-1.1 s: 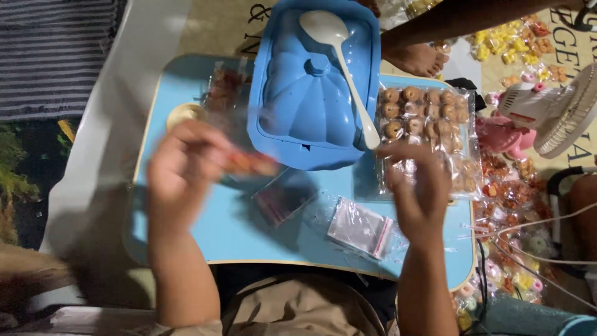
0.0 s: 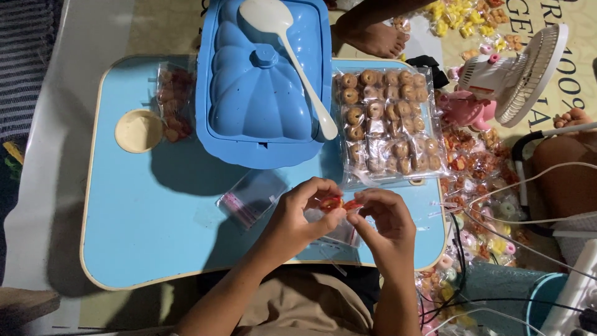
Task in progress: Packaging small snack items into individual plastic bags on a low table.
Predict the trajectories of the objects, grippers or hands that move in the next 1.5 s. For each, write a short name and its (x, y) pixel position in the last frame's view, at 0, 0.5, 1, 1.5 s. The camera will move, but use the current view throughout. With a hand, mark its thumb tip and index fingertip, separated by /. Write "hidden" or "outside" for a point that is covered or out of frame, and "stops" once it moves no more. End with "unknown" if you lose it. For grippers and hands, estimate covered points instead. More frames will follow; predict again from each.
small wrapped red-orange snack pieces: (340, 203) (344, 203) (349, 201) (351, 205)
right hand: (351, 218)/(365, 198) (344, 220)/(367, 189) (354, 215)/(372, 199) (363, 214)/(376, 206)

